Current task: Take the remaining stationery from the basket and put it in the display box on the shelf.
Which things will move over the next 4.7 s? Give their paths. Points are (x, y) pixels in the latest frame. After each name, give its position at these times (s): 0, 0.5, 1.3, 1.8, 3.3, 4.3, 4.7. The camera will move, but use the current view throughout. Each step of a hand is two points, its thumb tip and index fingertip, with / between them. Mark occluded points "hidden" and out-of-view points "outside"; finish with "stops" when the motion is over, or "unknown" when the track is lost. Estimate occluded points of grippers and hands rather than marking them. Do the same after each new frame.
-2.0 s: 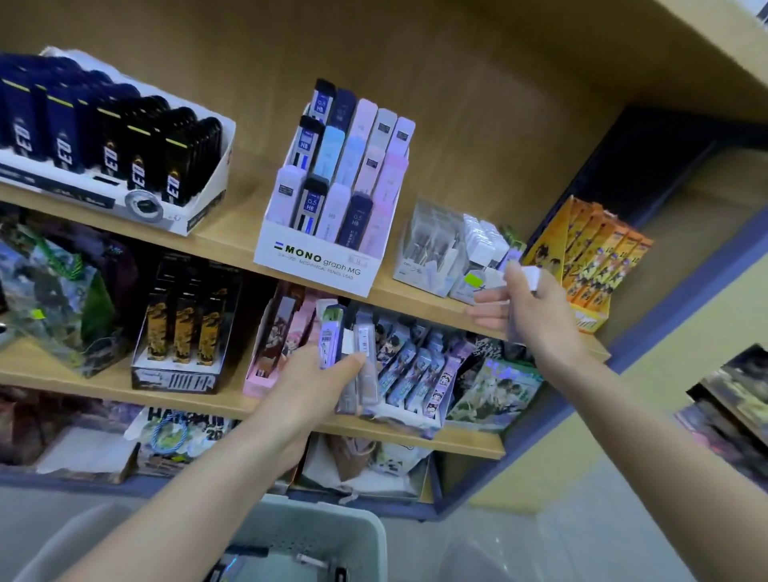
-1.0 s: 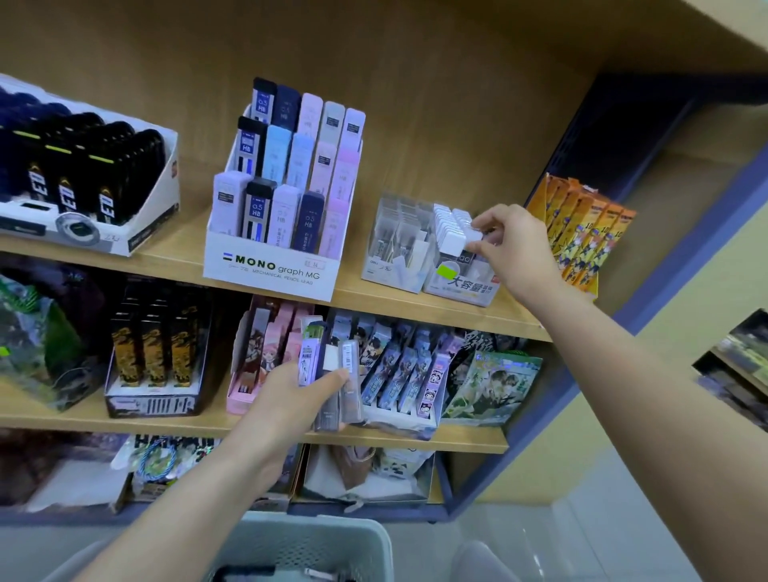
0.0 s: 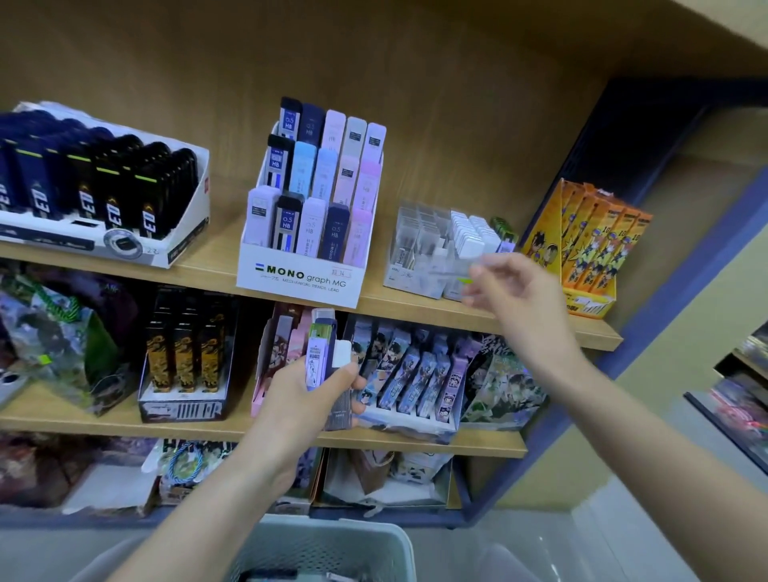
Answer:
clear lead case: (450, 270) (450, 238) hidden hidden hidden hidden hidden
dark lead case with white cap: (341, 386) (340, 382) (350, 389) (482, 289) hidden hidden (488, 263)
clear lead case: hidden hidden hidden (361, 350) (407, 321) (443, 231) hidden
purple lead case with green cap: (319, 350) (318, 345) (329, 359) (331, 356) (348, 356) (345, 348) (346, 345)
left hand: (354, 359)/(359, 359) (355, 354)/(359, 349) (370, 368)/(370, 354) (366, 355)/(372, 359) (376, 353)/(378, 368) (360, 345)/(370, 360) (360, 340)/(376, 352)
right hand: (474, 267)/(468, 265) (456, 217)/(454, 205) (359, 349)/(362, 363) (495, 267)/(499, 268) (419, 300)/(418, 297) (442, 227)/(444, 206) (376, 320)/(376, 316)

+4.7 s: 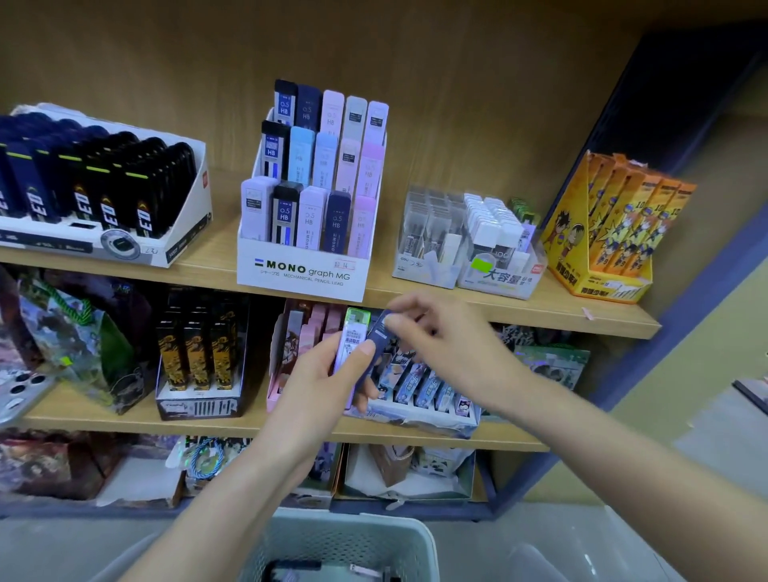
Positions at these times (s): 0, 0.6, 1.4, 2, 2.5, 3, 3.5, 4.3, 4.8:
navy lead case: (377, 344) (351, 318) (350, 216) (335, 223) (335, 223) (335, 223) (335, 223) hidden hidden
purple lead case with green cap: (352, 342) (287, 318) (244, 300) (292, 324) (566, 223) (529, 239) (535, 243) hidden hidden
pale green plastic basket: (338, 557) (338, 557) (338, 557) (338, 557) (338, 557) (338, 557) (338, 557) outside outside
left hand: (367, 336)/(385, 348) (309, 316)/(327, 322) (248, 297)/(256, 306) (307, 330)/(313, 332) (499, 248)/(509, 231) (510, 242)/(522, 209) (455, 335)/(462, 315) outside/(233, 576) (254, 550)/(255, 546)
right hand: (383, 314)/(383, 309) (359, 331)/(356, 295) (353, 197)/(342, 179) (304, 321)/(301, 322) (591, 202)/(585, 194) (529, 225)/(529, 213) (528, 307)/(524, 303) outside (263, 575)/(251, 578)

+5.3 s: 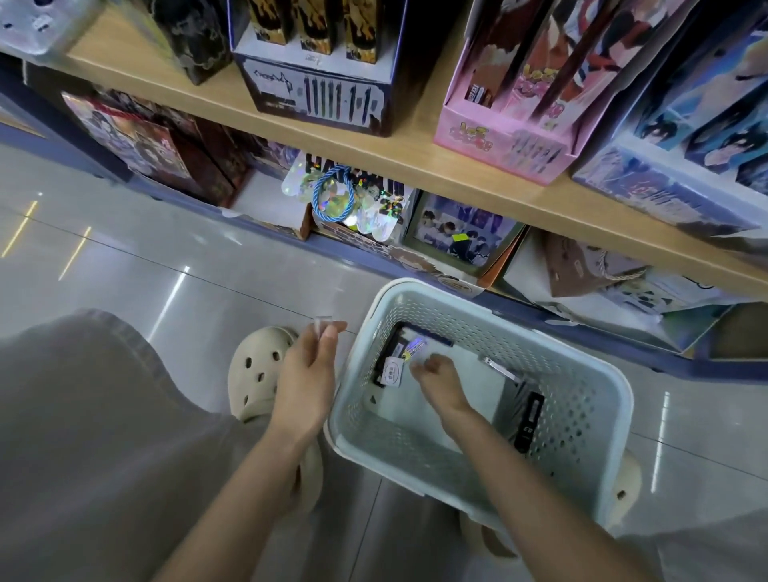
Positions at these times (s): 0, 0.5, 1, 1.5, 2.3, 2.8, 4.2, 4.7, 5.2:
clear lead case: (322, 328) (338, 337) (302, 333) (309, 332) (322, 331) (321, 328) hidden hidden hidden
purple lead case with green cap: (413, 348) (397, 347) (407, 351) (405, 362) (349, 391) (348, 384) (332, 338) (367, 376) hidden
striped MONO HB lead case with black cap: (390, 354) (389, 351) (398, 362) (394, 336) (348, 343) (344, 336) (345, 343) (391, 393) (478, 471)
black MONO 2B lead case: hidden hidden (407, 410) (407, 410) (422, 411) (418, 359) (366, 353) (409, 383) (489, 406)
navy lead case: (428, 334) (428, 334) (428, 334) (428, 334) (428, 334) (428, 334) (417, 344) (434, 378) (659, 463)
left hand: (330, 321)/(352, 324) (345, 331)/(370, 332) (313, 326)/(334, 333) (395, 317)/(400, 337) (358, 326)/(359, 334) (357, 320)/(357, 332) (365, 332)/(375, 347) (410, 366)/(425, 365) (535, 369)/(535, 367)
right hand: (410, 362)/(418, 363) (381, 352)/(380, 358) (397, 351)/(388, 358) (397, 346)/(373, 335) (434, 421)/(431, 399) (407, 370)/(403, 377) (415, 363)/(413, 360) (426, 387)/(427, 387) (627, 417)/(628, 433)

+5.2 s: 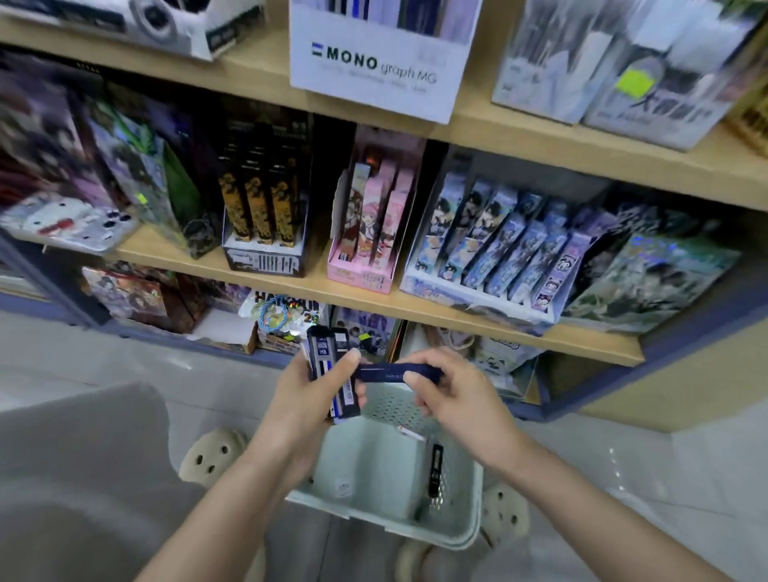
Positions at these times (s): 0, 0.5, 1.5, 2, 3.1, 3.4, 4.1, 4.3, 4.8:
purple lead case with green cap: hidden hidden hidden (281, 173) (242, 126) (225, 112) (182, 78) (220, 86) (260, 128)
striped MONO HB lead case with black cap: (323, 366) (359, 292) (274, 200) (301, 173) (252, 115) (266, 165) (193, 71) (233, 90) outside
black MONO 2B lead case: (344, 374) (379, 311) (320, 217) (337, 200) outside outside outside stops
navy lead case: (397, 373) (510, 169) outside outside stops
left hand: (358, 353)/(359, 354) (398, 282)/(397, 295) (323, 172)/(334, 191) (340, 152)/(362, 163) (297, 97)/(286, 138) (254, 147)/(223, 161) (188, 29)/(237, 80) (241, 48)/(272, 87) (261, 99)/(269, 110)
right hand: (401, 372)/(389, 367) (531, 142)/(534, 136) outside (343, 108)/(346, 133) outside outside outside (263, 23)/(253, 17) outside

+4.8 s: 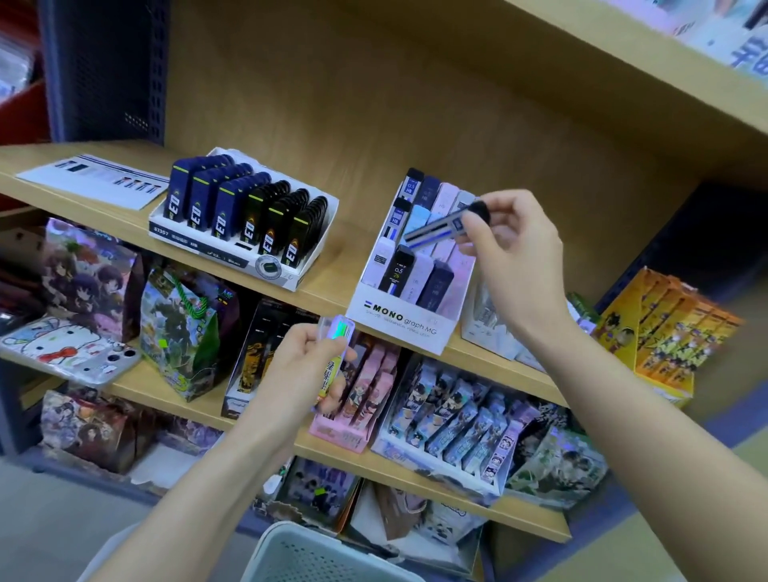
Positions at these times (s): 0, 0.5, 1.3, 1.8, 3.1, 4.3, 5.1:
clear lead case: hidden (295, 322) (302, 325) (305, 326) (350, 351) (450, 380) (517, 345)
purple lead case with green cap: (335, 354) (313, 325) (320, 323) (324, 325) (385, 352) (636, 363) (624, 317)
striped MONO HB lead case with black cap: (444, 226) (443, 160) (451, 239) (471, 232) (453, 294) stops
left hand: (340, 339)/(342, 343) (320, 309)/(319, 320) (326, 313)/(324, 325) (329, 315)/(326, 327) (381, 343)/(369, 361) (453, 376)/(450, 388) (519, 346)/(513, 361)
right hand: (468, 212)/(474, 209) (460, 146)/(462, 142) (457, 217)/(453, 214) (487, 193)/(482, 193) (399, 331)/(397, 325) (627, 319)/(615, 347) (636, 299)/(635, 291)

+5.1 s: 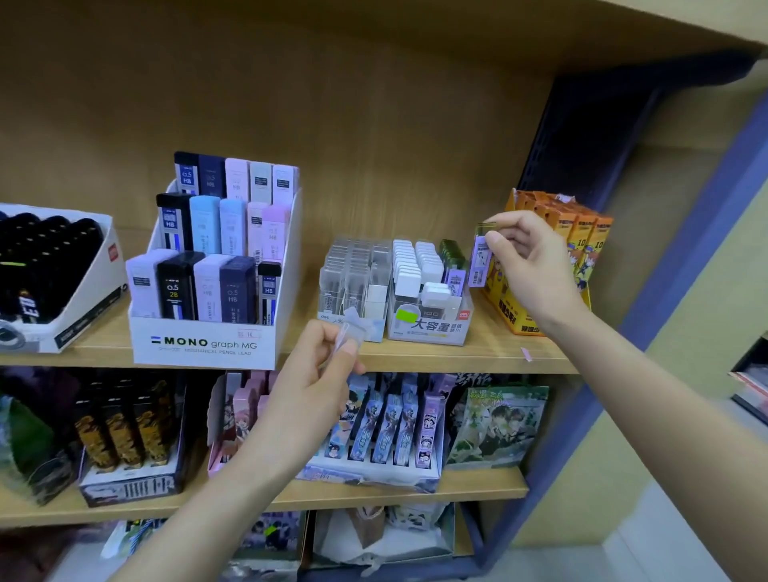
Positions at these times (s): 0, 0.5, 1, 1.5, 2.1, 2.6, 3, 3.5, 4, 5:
clear lead case: (350, 332) (363, 332) (374, 341) (382, 328) (386, 259) hidden hidden hidden hidden hidden
purple lead case with green cap: (481, 256) (461, 263) (458, 287) (458, 281) (458, 281) (458, 281) (458, 281) hidden hidden hidden
left hand: (352, 333)/(352, 352) (369, 325)/(374, 343) (371, 334)/(374, 346) (373, 326)/(374, 339) (353, 289)/(362, 254) (350, 287)/(361, 250) (260, 509)/(269, 484) outside outside outside
right hand: (490, 231)/(485, 223) (471, 240)/(471, 230) (460, 272)/(457, 261) (387, 322)/(387, 310) (391, 238)/(395, 234) (387, 240)/(380, 236) (353, 467)/(357, 468) outside outside outside

